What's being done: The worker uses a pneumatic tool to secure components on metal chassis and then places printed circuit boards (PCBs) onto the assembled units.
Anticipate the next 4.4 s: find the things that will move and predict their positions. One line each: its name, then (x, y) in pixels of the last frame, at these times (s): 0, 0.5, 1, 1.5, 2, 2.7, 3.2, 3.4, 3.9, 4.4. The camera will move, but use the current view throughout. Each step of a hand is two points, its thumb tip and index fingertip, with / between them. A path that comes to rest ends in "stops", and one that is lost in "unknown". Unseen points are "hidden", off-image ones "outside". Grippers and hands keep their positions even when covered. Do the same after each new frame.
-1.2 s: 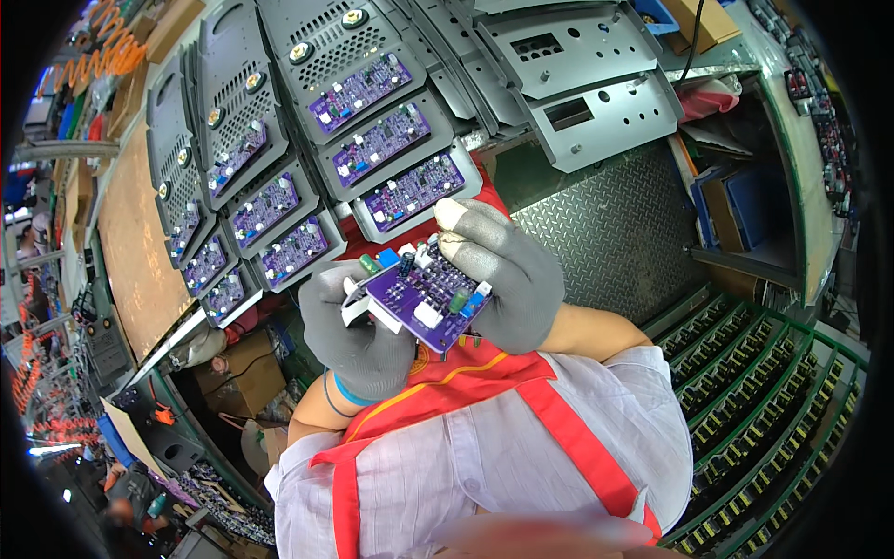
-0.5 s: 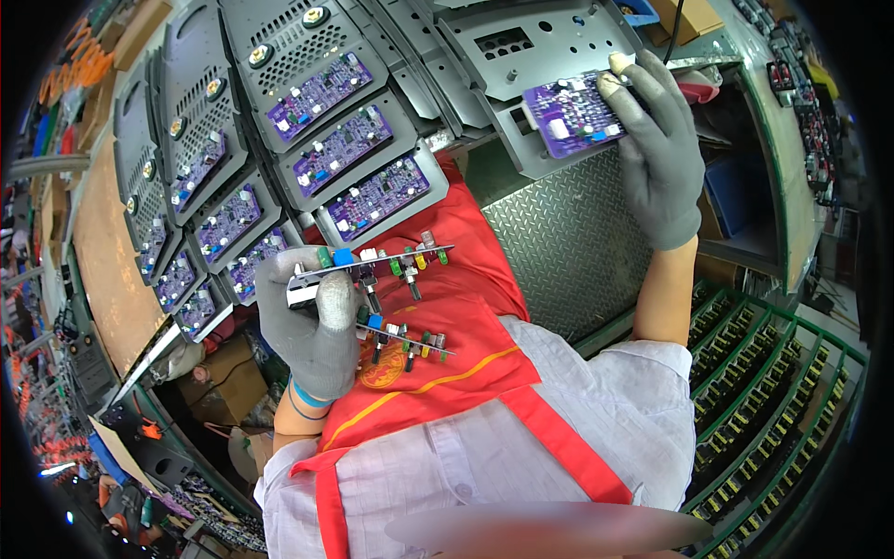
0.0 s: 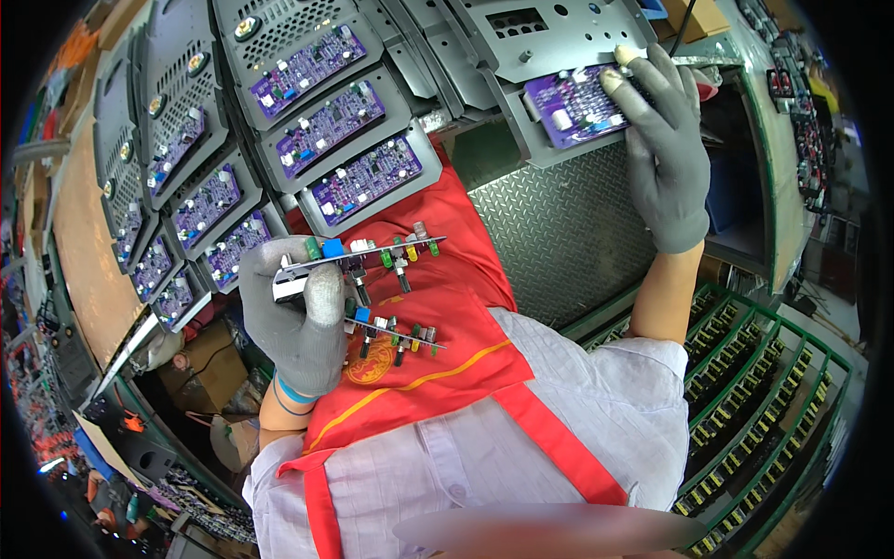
purple circuit board: (581, 105) (605, 106) (605, 106) (605, 106) (605, 106) (605, 106) (605, 106) (605, 106) hidden hidden
purple circuit board: (367, 256) (483, 338) (561, 9) (578, 21) stops
purple circuit board: (394, 335) (387, 340) (376, 347) (356, 338) outside outside stops
large plywood board: (91, 238) (91, 238) (91, 238) (91, 238) (91, 238) (91, 238) (98, 262) (98, 263) (106, 259) (94, 259)
left hand: (322, 265)/(297, 245) (467, 354)/(475, 280) (435, 317)/(262, 155) (413, 296)/(223, 154) (242, 479)/(89, 396) (156, 306)/(144, 301) (173, 261)/(156, 249) (164, 265)/(148, 256) (141, 270)/(132, 257) (140, 159)/(143, 158)
right hand: (645, 114)/(609, 72) (514, 292)/(458, 244) (633, 22)/outside (640, 94)/(607, 35) outside outside outside outside outside outside

